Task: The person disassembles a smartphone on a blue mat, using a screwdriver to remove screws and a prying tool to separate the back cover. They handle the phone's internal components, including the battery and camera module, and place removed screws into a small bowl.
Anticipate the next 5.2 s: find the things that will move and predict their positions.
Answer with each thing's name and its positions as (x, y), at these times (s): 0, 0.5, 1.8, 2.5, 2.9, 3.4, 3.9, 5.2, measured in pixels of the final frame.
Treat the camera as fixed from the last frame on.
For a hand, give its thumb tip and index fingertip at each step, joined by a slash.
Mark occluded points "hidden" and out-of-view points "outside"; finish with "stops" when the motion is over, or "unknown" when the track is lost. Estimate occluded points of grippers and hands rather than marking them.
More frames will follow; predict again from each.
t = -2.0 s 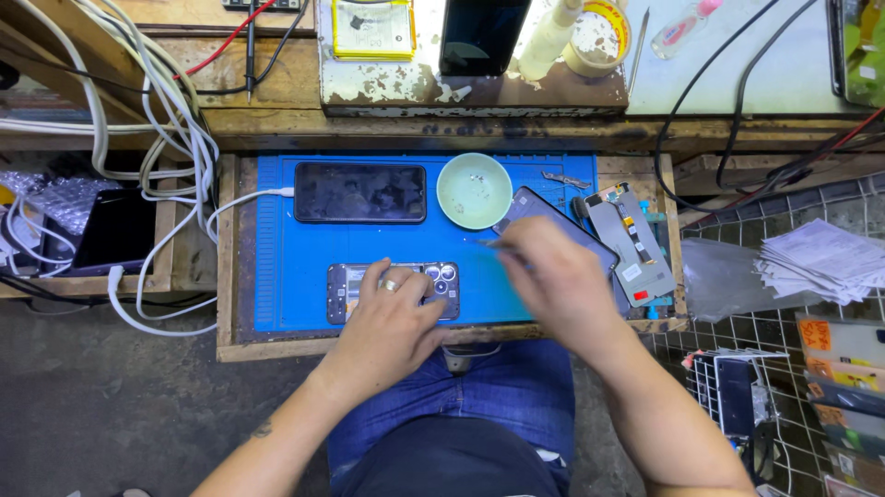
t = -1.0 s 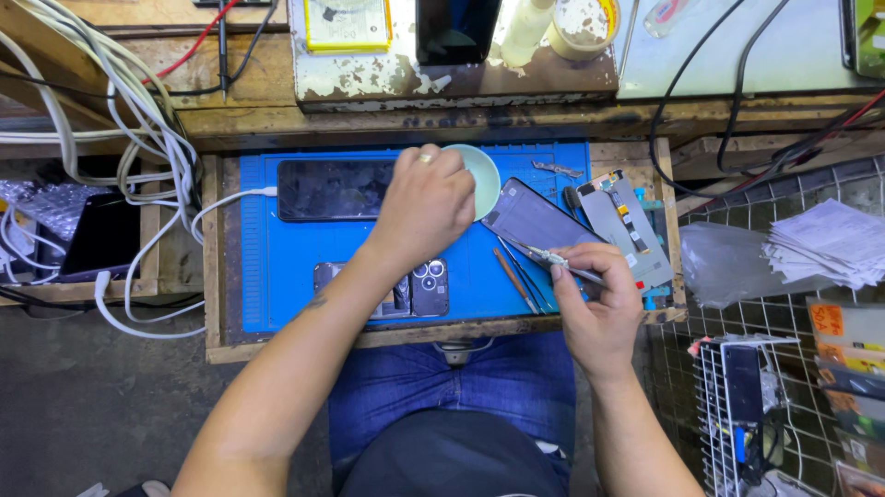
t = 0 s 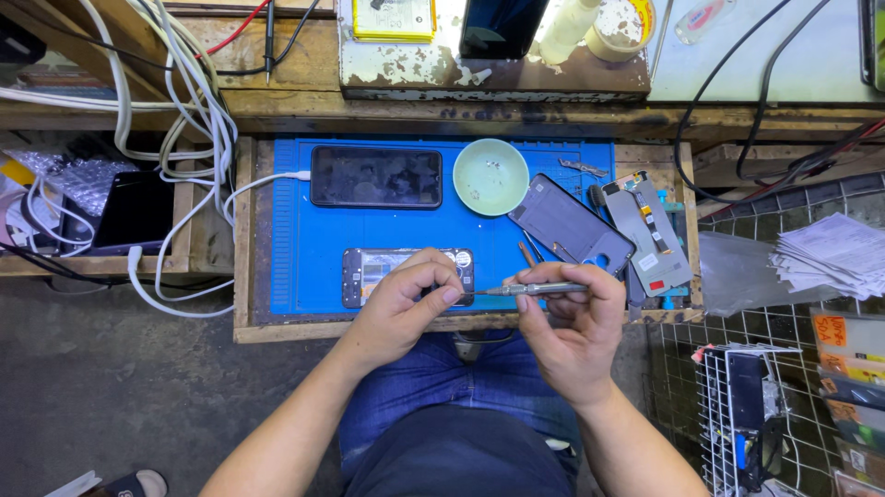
silver precision screwdriver: (536, 289) (525, 266) (482, 254) hidden hidden (590, 248) (589, 261) (524, 287)
left hand: (459, 293)/(457, 297) (465, 284)/(465, 280) (456, 280)/(459, 247) (447, 308)/(451, 257) (448, 308)/(451, 259) (477, 201)/(478, 199) (502, 184)/(502, 185) (441, 282)/(437, 266)
right hand: (521, 303)/(567, 267) (512, 283)/(540, 241) (487, 265)/(491, 252) (486, 249)/(496, 246) (483, 250)/(492, 243) (587, 254)/(595, 241) (586, 265)/(596, 254) (510, 302)/(553, 270)

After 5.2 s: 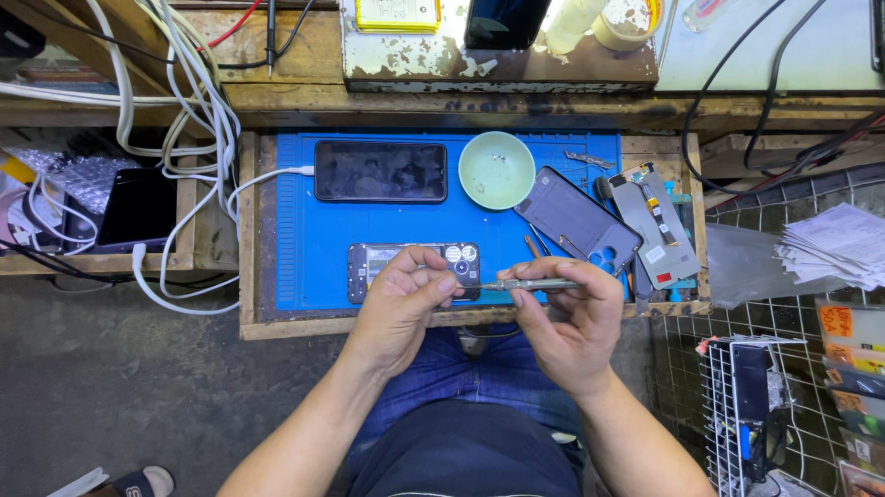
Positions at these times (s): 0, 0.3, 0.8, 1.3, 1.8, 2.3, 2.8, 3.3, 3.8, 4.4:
silver precision screwdriver: (532, 284) (528, 286) (517, 281) (501, 277) (493, 273) (506, 267) (486, 275) (473, 276) hidden hidden
left hand: (447, 279)/(443, 262) (449, 280)/(443, 265) (454, 283)/(447, 269) (449, 292)/(448, 275) (446, 288)/(444, 266) (448, 290)/(444, 270) (443, 289)/(447, 259) (438, 293)/(446, 257) (433, 303)/(430, 251) (434, 314)/(428, 260)
right hand: (518, 299)/(563, 268) (514, 299)/(557, 270) (503, 293)/(532, 261) (489, 289)/(510, 257) (481, 285)/(498, 253) (493, 282)/(516, 249) (479, 287)/(493, 258) (467, 287)/(475, 263) (450, 290)/(470, 287) (462, 291)/(458, 277)

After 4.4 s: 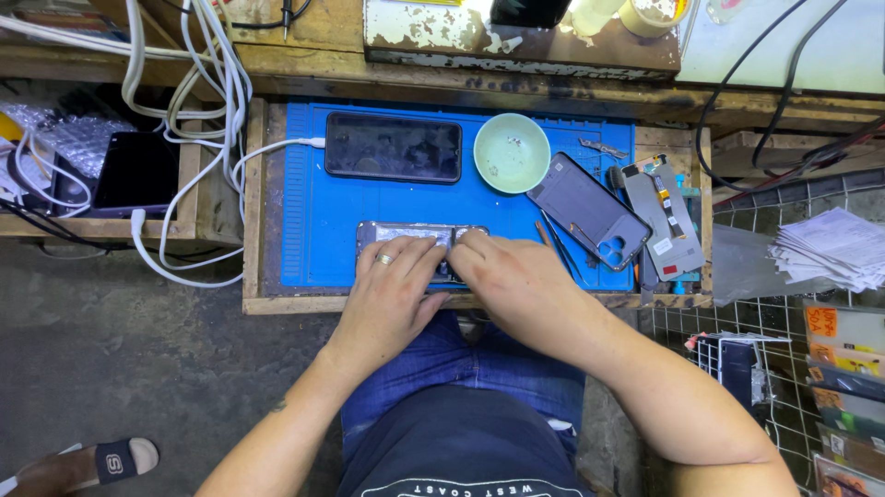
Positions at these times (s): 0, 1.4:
left hand: (444, 301)/(442, 245) (522, 154)/(523, 152)
right hand: (477, 277)/(474, 263) (585, 269)/(593, 257)

